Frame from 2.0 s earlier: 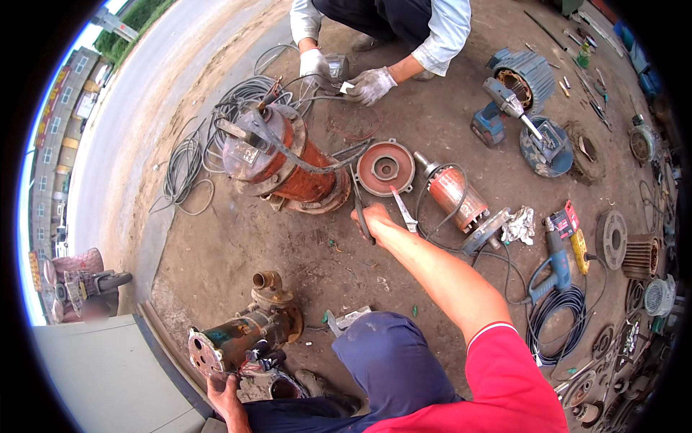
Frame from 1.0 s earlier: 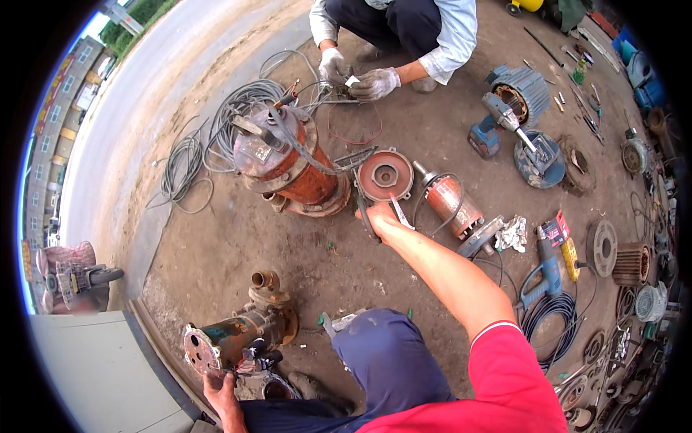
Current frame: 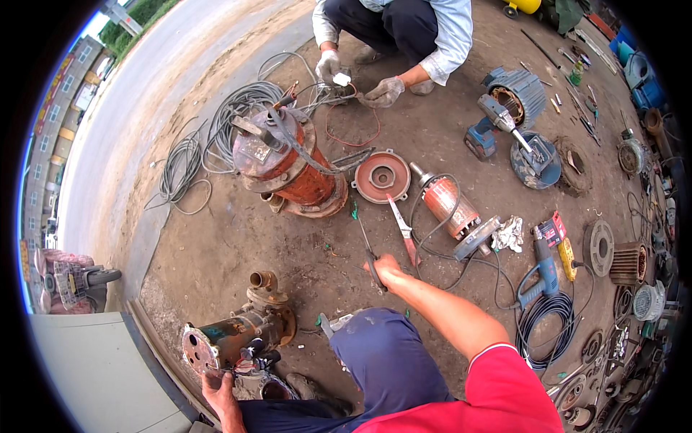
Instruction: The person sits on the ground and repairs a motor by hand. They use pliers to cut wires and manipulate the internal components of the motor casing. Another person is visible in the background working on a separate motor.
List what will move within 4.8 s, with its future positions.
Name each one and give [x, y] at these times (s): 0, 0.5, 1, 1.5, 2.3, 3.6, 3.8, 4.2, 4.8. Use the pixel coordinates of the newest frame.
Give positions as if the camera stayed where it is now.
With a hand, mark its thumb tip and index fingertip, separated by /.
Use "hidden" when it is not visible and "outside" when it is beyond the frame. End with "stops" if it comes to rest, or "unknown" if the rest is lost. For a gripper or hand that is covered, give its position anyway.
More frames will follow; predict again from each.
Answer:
large dark metal scissors: [369, 254] [369, 260] [371, 264] [372, 267] [373, 270] [379, 274] [377, 276] stops
right hand: [363, 266]/[372, 272] [365, 273]/[373, 280] [367, 274]/[374, 281] [366, 277]/[374, 282] [365, 281]/[374, 286] [376, 290]/[384, 294] [375, 291]/[383, 296] [375, 294]/[383, 298] [375, 301]/[384, 302]

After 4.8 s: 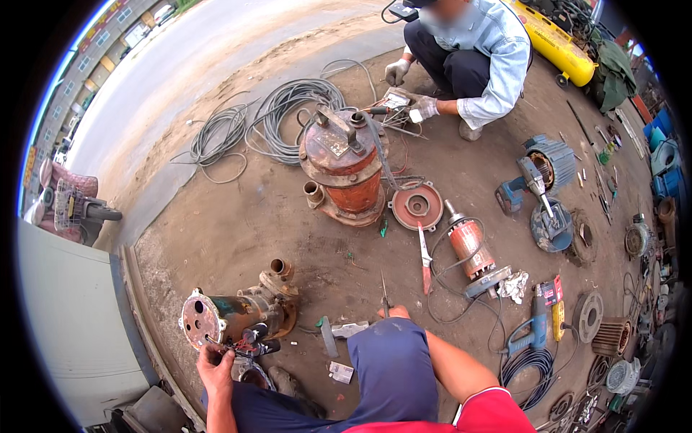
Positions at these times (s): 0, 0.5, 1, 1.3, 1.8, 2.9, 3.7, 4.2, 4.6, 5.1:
large dark metal scissors: [385, 300] [382, 299] [379, 300] [383, 300] [381, 300] [440, 155] [435, 167] [448, 196] [441, 239] [197, 361]
left hand: [231, 352]/[222, 351] [228, 352]/[219, 350] [227, 354]/[218, 351] [228, 351]/[220, 348] [227, 351]/[220, 349] [227, 355]/[218, 355] [227, 355]/[218, 358] [230, 355]/[221, 353] [232, 349]/[224, 347] [232, 347]/[230, 337]
right hand: [377, 318]/[385, 321] [373, 317]/[381, 320] [371, 314]/[379, 319] [373, 316]/[381, 319] [375, 311]/[382, 317] [449, 165]/[453, 160] [426, 167]/[428, 173] [437, 202]/[436, 207] [415, 257]/[412, 244] [210, 398]/[210, 369]

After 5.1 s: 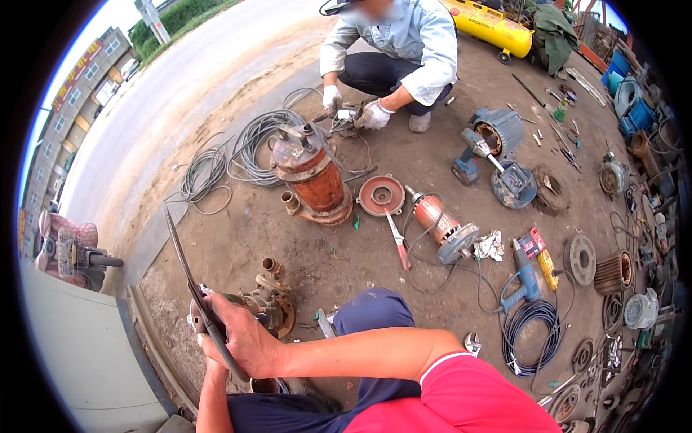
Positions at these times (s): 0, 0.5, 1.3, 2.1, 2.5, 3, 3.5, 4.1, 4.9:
large dark metal scissors: [200, 301] [223, 323] [233, 319] stops
left hand: [234, 327]/[232, 318] [240, 334]/[238, 327] [240, 338]/[236, 333] stops
right hand: [209, 334]/[210, 310] [232, 346]/[238, 326] [239, 342]/[246, 321] stops

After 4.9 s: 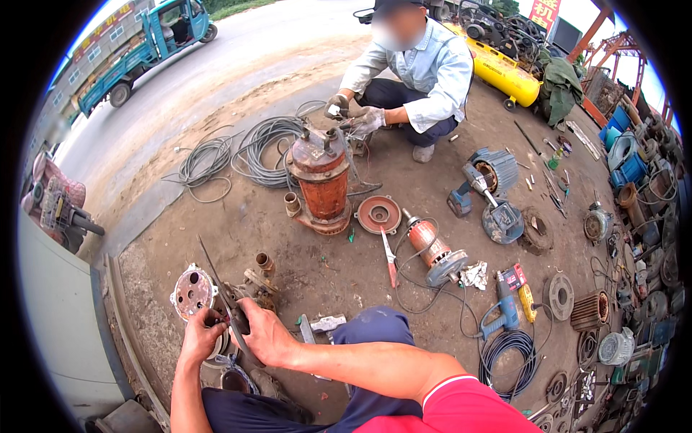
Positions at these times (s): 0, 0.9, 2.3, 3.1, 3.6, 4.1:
large dark metal scissors: [227, 303] [236, 307] [221, 305] [217, 303] [216, 302] [224, 287]
right hand: [231, 329]/[239, 307] [236, 329]/[241, 309] [225, 327]/[231, 308] [223, 325]/[232, 310] [222, 326]/[233, 311] [227, 313]/[238, 292]

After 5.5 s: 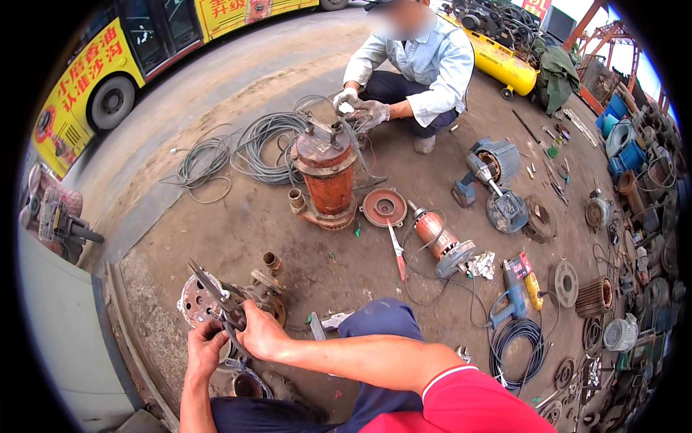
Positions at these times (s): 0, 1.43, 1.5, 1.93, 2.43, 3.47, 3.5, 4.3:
large dark metal scissors: [224, 306] [259, 289] [258, 289] [263, 311] [250, 333] [243, 329] [242, 329] [242, 323]
bundle of motor wires with black connectors: [225, 323] [240, 322] [240, 322] [233, 326] [231, 334] [233, 335] [233, 335] [233, 327]
left hand: [229, 334]/[227, 329] [232, 318]/[232, 312] [234, 320]/[235, 313] [225, 317]/[224, 312] [222, 324]/[222, 318] [227, 322]/[222, 317] [227, 321]/[222, 317] [228, 317]/[225, 313]
right hand: [236, 331]/[247, 314] [252, 310]/[257, 302] [252, 309]/[257, 301] [266, 336]/[275, 322] [266, 352]/[277, 332] [265, 345]/[271, 333] stops

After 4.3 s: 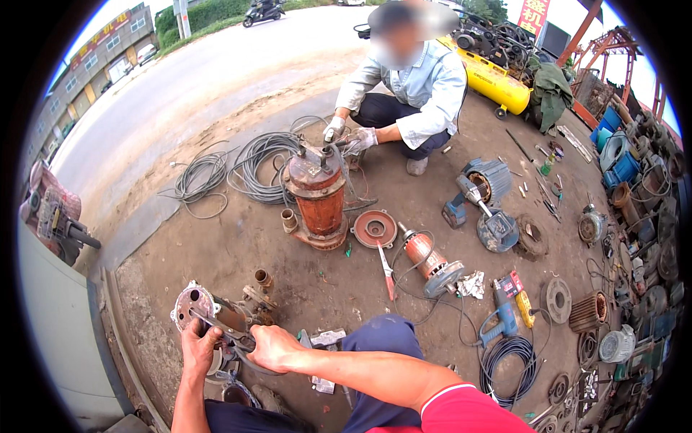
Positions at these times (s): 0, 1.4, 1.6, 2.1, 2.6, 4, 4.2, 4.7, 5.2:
large dark metal scissors: [232, 336] [233, 337] [232, 337] [230, 335] [235, 334] [268, 311] [268, 315] [274, 324] [318, 317]
bundle of motor wires with black connectors: [224, 339] [225, 339] [225, 340] [227, 337] [237, 326] [237, 334] [236, 337] [238, 335] [236, 341]
left hand: [219, 329]/[216, 325] [218, 332]/[218, 329] [218, 328]/[215, 328] [220, 326]/[214, 330] [223, 327]/[221, 324] [226, 335]/[227, 330] [229, 340]/[230, 333] [226, 329]/[227, 330] [219, 331]/[219, 328]
right hand: [253, 352]/[262, 343] [257, 352]/[262, 341] [252, 355]/[260, 345] [249, 356]/[259, 345] [255, 354]/[263, 342] [256, 332]/[258, 334] [258, 334]/[260, 338] [264, 346]/[266, 344] [297, 344]/[300, 336]

